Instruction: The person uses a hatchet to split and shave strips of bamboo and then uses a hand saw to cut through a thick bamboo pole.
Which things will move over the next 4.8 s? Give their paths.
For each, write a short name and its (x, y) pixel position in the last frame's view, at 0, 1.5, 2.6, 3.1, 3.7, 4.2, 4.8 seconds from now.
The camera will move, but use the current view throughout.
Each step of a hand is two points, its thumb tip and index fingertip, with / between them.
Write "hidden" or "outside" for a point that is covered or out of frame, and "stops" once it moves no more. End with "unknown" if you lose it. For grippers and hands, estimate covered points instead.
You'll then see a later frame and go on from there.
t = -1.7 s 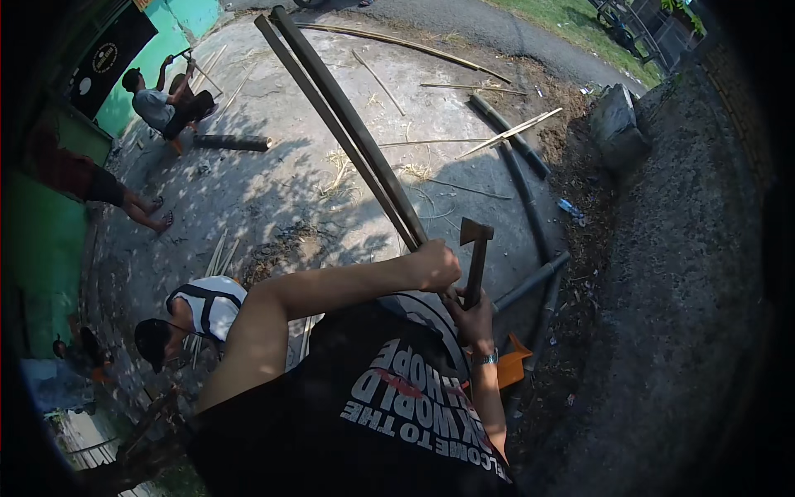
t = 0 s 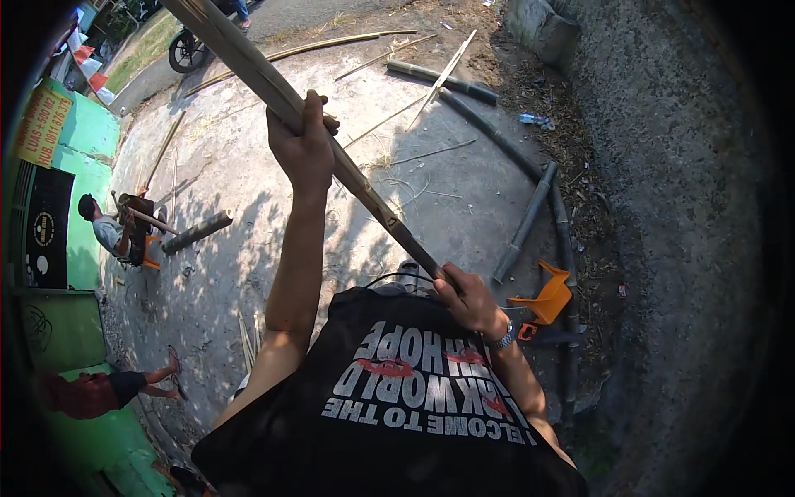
wooden-handled hatchet: (452, 283) (417, 251) (427, 259) (432, 256) (411, 252) (409, 254) (389, 251)
long split bamboo piece: (325, 149) (382, 209) (401, 214) (397, 227) (357, 211) (364, 215) (349, 219)
left hand: (315, 90)/(298, 85) (394, 210)/(382, 205) (403, 212)/(393, 201) (391, 220)/(373, 204) (349, 202)/(333, 196) (360, 217)/(350, 207) (347, 211)/(335, 201)
right hand: (436, 280)/(440, 274) (425, 259)/(432, 261) (427, 263)/(432, 270) (430, 260)/(436, 265) (414, 260)/(419, 266) (413, 261)/(418, 267) (401, 261)/(405, 265)

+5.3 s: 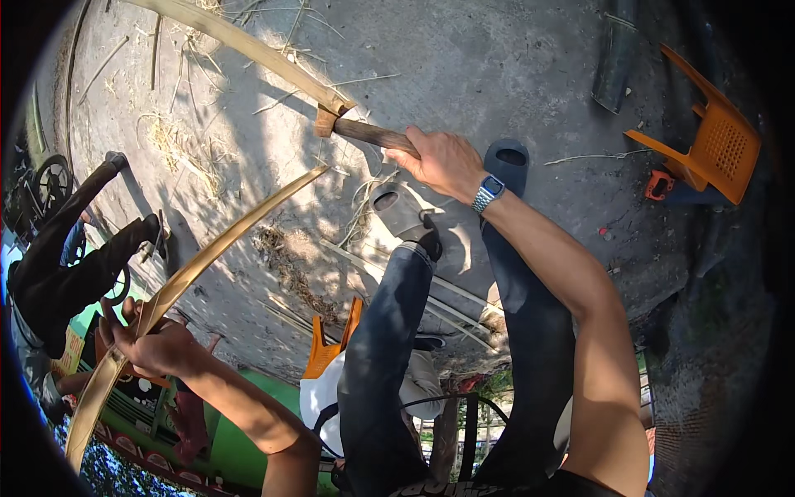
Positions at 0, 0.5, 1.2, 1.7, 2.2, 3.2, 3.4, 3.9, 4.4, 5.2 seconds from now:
wooden-handled hatchet: (370, 134) (500, 161) hidden hidden hidden hidden hidden hidden hidden hidden
long split bamboo piece: (180, 283) (114, 304) hidden hidden hidden hidden hidden hidden hidden hidden
left hand: (116, 316)/(105, 299) (101, 273)/(112, 257) unknown
right hand: (396, 150)/(421, 145) (528, 182)/(519, 226) unknown

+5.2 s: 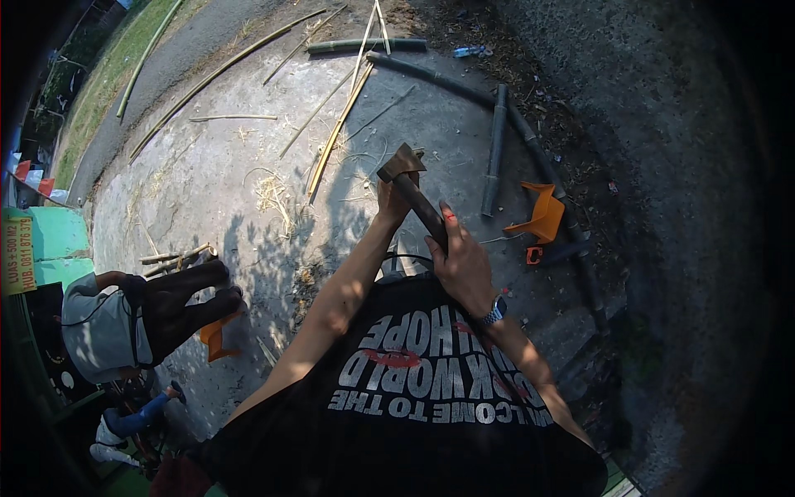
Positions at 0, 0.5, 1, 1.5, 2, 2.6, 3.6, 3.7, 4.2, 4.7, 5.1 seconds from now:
wooden-handled hatchet: (417, 199) (449, 184) (444, 186) (436, 192) (420, 196) (416, 199) (434, 185) (432, 183) (437, 145) (396, 149) (404, 176)
long split bamboo piece: (391, 174) (413, 165) (414, 165) (417, 178) (414, 182) (411, 186) (415, 175) (418, 171) (441, 136) (383, 101) (378, 138)
left hand: (416, 168)/(415, 165) (416, 167)/(414, 158) (414, 170)/(414, 154) (363, 46)/outside (529, 81)/outside (475, 104)/(427, 32) (355, 122)/(331, 94) (360, 153)/(340, 130) (347, 213)/(318, 197) (353, 77)/(352, 84) (384, 133)/(374, 133)
right hand: (433, 235)/(447, 200) (455, 218)/(458, 224) (450, 219)/(457, 219) (446, 228)/(455, 226) (432, 230)/(442, 225) (429, 230)/(439, 217) (444, 211)/(453, 214) (437, 207)/(445, 208) (442, 169)/(449, 174) (410, 170)/(420, 169) (407, 189)/(416, 188)

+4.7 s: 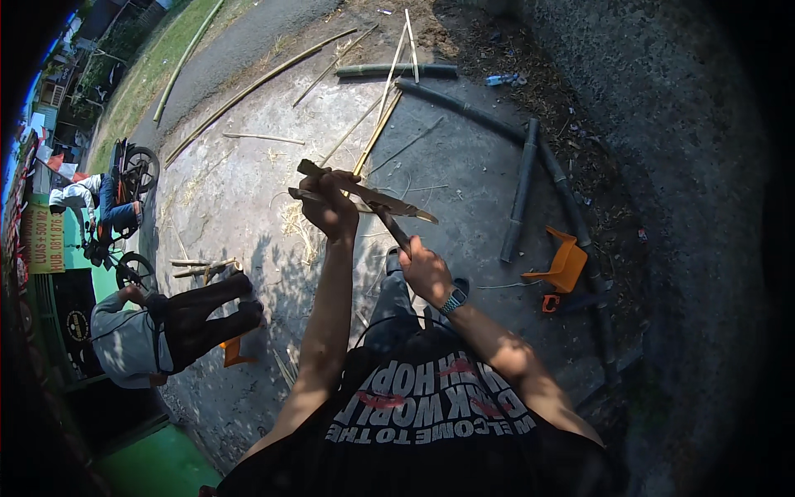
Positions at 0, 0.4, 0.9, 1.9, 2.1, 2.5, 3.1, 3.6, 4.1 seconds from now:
wooden-handled hatchet: (390, 225) (413, 231) (383, 226) (421, 250) (387, 241) (363, 226) (408, 216) (410, 223) (422, 233)
long split bamboo piece: (363, 195) (366, 227) (312, 210) (301, 212) (298, 210) (299, 207) (320, 217) (306, 224) (311, 218)
left hand: (329, 171)/(332, 174) (381, 204)/(375, 199) (286, 198)/(283, 192) (290, 196)/(286, 188) (295, 190)/(293, 184) (301, 186)/(297, 179) (287, 188)/(283, 179) (245, 200)/(239, 195) (246, 189)/(248, 186)
right hand: (402, 248)/(414, 245) (415, 245)/(424, 244) (393, 242)/(401, 237) (428, 261)/(435, 261) (400, 253)/(408, 250) (379, 241)/(384, 233) (410, 224)/(416, 225) (414, 230)/(420, 231) (424, 240)/(431, 241)

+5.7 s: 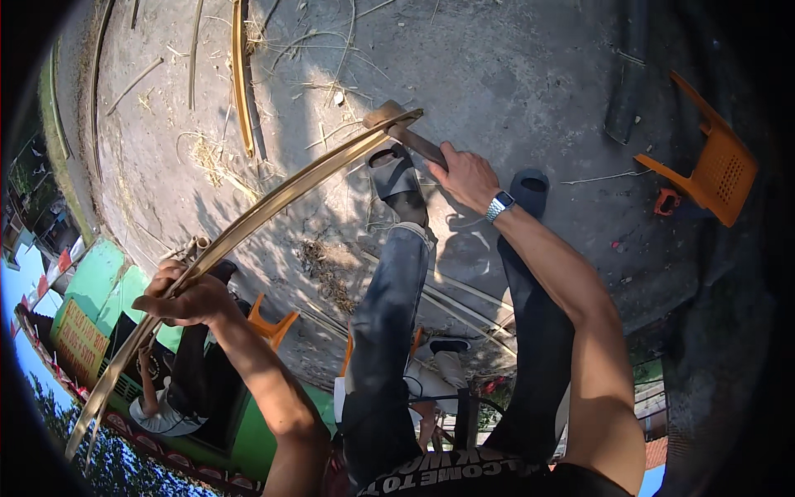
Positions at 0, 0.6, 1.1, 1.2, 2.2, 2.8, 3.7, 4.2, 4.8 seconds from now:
wooden-handled hatchet: (416, 143) (460, 127) (481, 161) (496, 164) (533, 254) outside hidden hidden hidden
metal hatchet head: hidden hidden hidden hidden outside outside (467, 22) hidden hidden
long split bamboo piece: (236, 234) (281, 222) (197, 215) (188, 225) (165, 11) stops
long bamboo strip: (240, 77) (240, 77) (240, 77) (240, 77) (231, 9) (227, 20) outside stops
left hand: (135, 296)/(170, 283) (207, 254)/(217, 228) (108, 300)/(126, 259) (106, 300)/(124, 261) (256, 59)/(235, 65) (227, 87)/(226, 85) unknown
right hand: (429, 161)/(447, 154) (467, 140)/(482, 138) (495, 194)/(505, 190) (507, 202)/(517, 200) (511, 287)/(516, 295) outside unknown

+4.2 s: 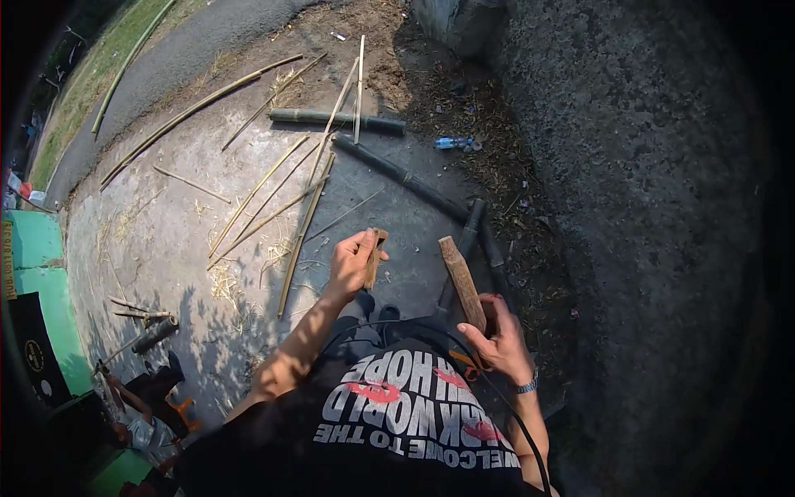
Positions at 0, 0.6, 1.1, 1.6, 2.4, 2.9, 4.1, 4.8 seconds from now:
wooden-handled hatchet: (465, 286) (527, 293) (537, 301) (511, 311) (533, 302) (630, 337) (740, 331) (730, 334)
metal hatchet head: (371, 257) (431, 257) (433, 280) (416, 306) (441, 242) (581, 262) (708, 307) (702, 315)
left hand: (370, 227)/(387, 237) (480, 244)/(480, 242) (507, 278)/(493, 265) (475, 299)/(464, 292) (498, 242)/(506, 235) (636, 265)/(634, 275) (733, 297)/(729, 313) (724, 301)/(725, 310)
right hand: (462, 324)/(477, 299) (542, 328)/(545, 284) (564, 321)/(555, 289) (539, 322)/(522, 296) (546, 355)/(555, 320) (619, 382)/(627, 375) (751, 338)/(746, 341) (735, 357)/(729, 357)

